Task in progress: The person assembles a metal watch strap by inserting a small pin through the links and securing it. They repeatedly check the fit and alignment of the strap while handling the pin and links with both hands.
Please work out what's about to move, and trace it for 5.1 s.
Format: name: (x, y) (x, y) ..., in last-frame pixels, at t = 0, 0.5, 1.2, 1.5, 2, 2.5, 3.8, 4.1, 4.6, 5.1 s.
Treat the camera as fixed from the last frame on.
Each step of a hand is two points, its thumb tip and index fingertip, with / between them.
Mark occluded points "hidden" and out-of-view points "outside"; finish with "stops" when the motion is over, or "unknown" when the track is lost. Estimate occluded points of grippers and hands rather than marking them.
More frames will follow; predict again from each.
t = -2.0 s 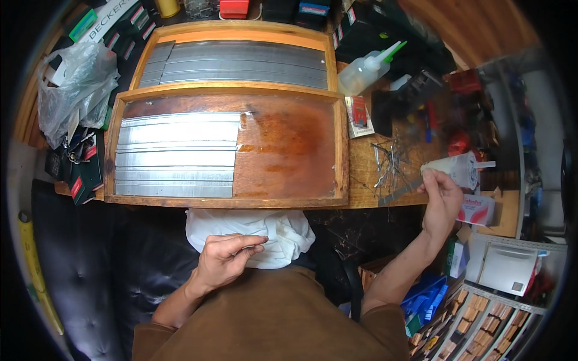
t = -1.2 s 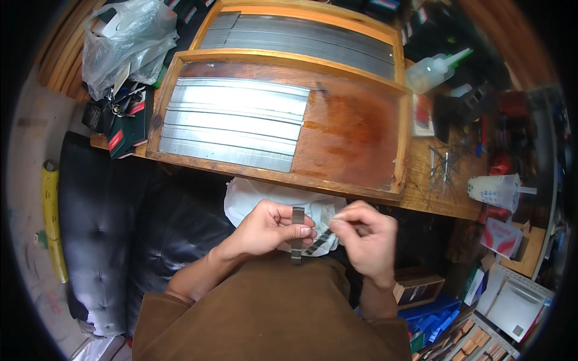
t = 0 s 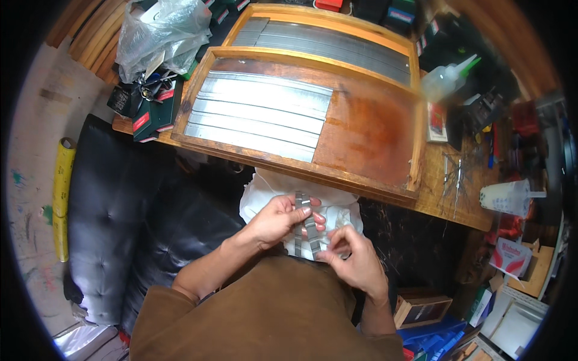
thin grey metal strip: (299, 224) (307, 226) (319, 230) (319, 224) (319, 228) (311, 229) (307, 226) stops
thin grey metal strip: (312, 233) (315, 228) (326, 231) (327, 226) (327, 230) hidden hidden hidden hidden (479, 204)
left hand: (310, 208)/(319, 204) (314, 208)/(326, 201) (330, 216)/(331, 216) (332, 209)/(331, 212) (332, 216)/(335, 217) (311, 235)/(321, 225) (308, 231)/(320, 220) (309, 230)/(320, 220) (315, 231)/(325, 219) (312, 228)/(323, 217)
right hand: (320, 254)/(335, 244) (314, 265)/(314, 257) (304, 272)/(307, 263) (305, 262)/(308, 253) (321, 263)/(329, 255) (313, 233)/(316, 222) (312, 228)/(316, 221) (312, 229)/(317, 221) (320, 224)/(324, 219) (510, 206)/(507, 204)

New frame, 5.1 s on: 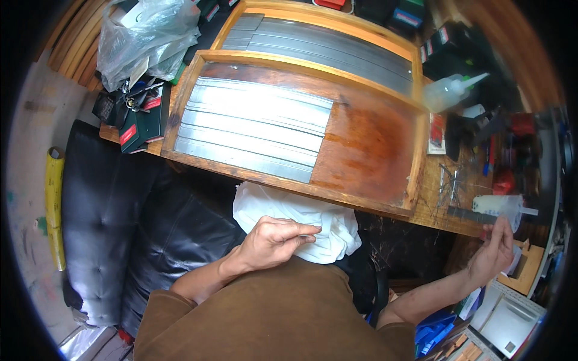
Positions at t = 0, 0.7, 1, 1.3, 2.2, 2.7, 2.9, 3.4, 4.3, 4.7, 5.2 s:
thin grey metal strip: (303, 236) (307, 242) (309, 244) (309, 236) (318, 238) (304, 252) (304, 253) (303, 251) (303, 248) (303, 251) (307, 243)
thin grey metal strip: (471, 216) (369, 240) (316, 246) (316, 237) (313, 247) (311, 253) (311, 254) (310, 252) (311, 250) (310, 252) (321, 250)
left hand: (308, 240)/(318, 229) (313, 245)/(317, 238) (325, 232)/(327, 233) (325, 221)/(325, 224) (328, 251)/(335, 242) (318, 243)/(325, 241) (319, 242)/(323, 243) (318, 241)/(322, 241) stops
right hand: (501, 220)/(499, 218) (314, 239)/(317, 234) (320, 218)/(317, 218) (319, 211)/(315, 209) (324, 238)/(326, 232) (313, 231)/(310, 218) (314, 229)/(313, 215) (314, 227)/(314, 216) (318, 225)/(319, 215) (314, 228)/(313, 225) (328, 231)/(327, 228)

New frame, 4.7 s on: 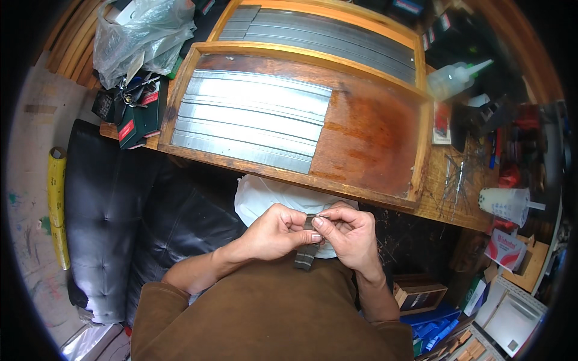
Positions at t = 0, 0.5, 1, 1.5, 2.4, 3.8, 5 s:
thin grey metal strip: (304, 245) (309, 237) (307, 233) (312, 241) (319, 228) (319, 232) (313, 228)
thin grey metal strip: (312, 246) (323, 244) (441, 221) (323, 247) (327, 230) (326, 233) (320, 230)
left hand: (319, 235)/(323, 235) (317, 235)/(320, 234) (318, 230)/(324, 228) (327, 233)/(332, 233) (335, 213)/(334, 215) (332, 217)/(330, 219) (324, 217)/(322, 218)
right hand: (316, 221)/(315, 218) (329, 224)/(329, 221) (475, 205)/(471, 202) (327, 216)/(323, 218) (307, 267)/(308, 258) (329, 244)/(333, 242) (322, 209)/(319, 204)

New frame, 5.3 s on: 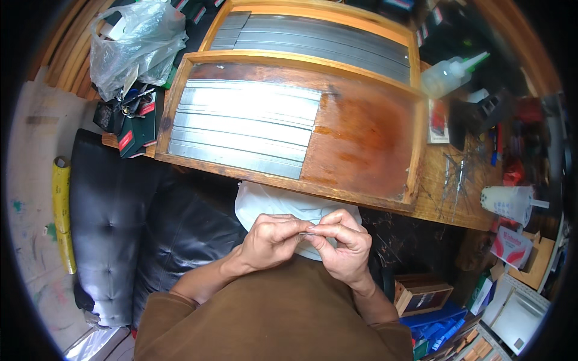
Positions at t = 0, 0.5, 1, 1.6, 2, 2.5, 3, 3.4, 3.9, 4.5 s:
thin grey metal strip: (303, 235) (302, 239) hidden hidden hidden hidden hidden hidden (301, 230) (318, 256)
left hand: (302, 234)/(312, 226) (298, 237)/(312, 230) (307, 239)/(317, 234) (305, 238)/(315, 231) (305, 237)/(315, 231) (304, 237)/(317, 230) (306, 237)/(319, 230) (309, 239)/(321, 229) (311, 231)/(318, 223) (319, 247)/(333, 236)
right hand: (308, 235)/(309, 227) (303, 243)/(303, 229) (303, 242)/(307, 235) (307, 239)/(308, 229) (304, 240)/(306, 230) (305, 241)/(309, 233) (307, 241)/(312, 232) (309, 238)/(313, 231) (482, 203)/(482, 203) (318, 252)/(322, 248)

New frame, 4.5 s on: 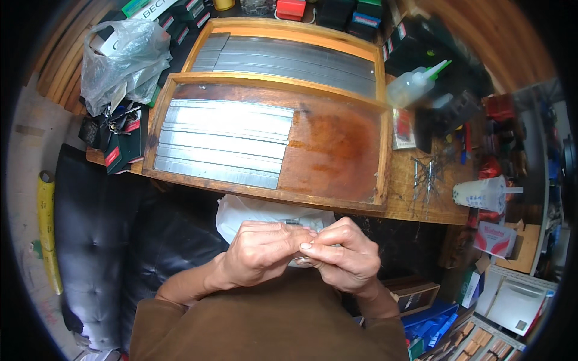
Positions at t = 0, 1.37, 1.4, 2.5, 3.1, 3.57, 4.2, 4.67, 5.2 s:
thin grey metal strip: (300, 258) (280, 244) (281, 244) (278, 245) (280, 246) stops
left hand: (301, 250)/(312, 239) (278, 246)/(289, 236) (277, 246)/(287, 236) (280, 247)/(288, 237) (282, 248)/(287, 237) (280, 249)/(290, 241) (284, 250)/(294, 242) (281, 249)/(290, 245) (277, 249)/(288, 243)
right hand: (300, 255)/(303, 249) (277, 249)/(279, 235) (277, 250)/(278, 234) (280, 245)/(281, 236) (287, 245)/(291, 240) (281, 252)/(278, 239) (279, 251)/(282, 244) (276, 249)/(282, 239) (282, 250)/(282, 240)

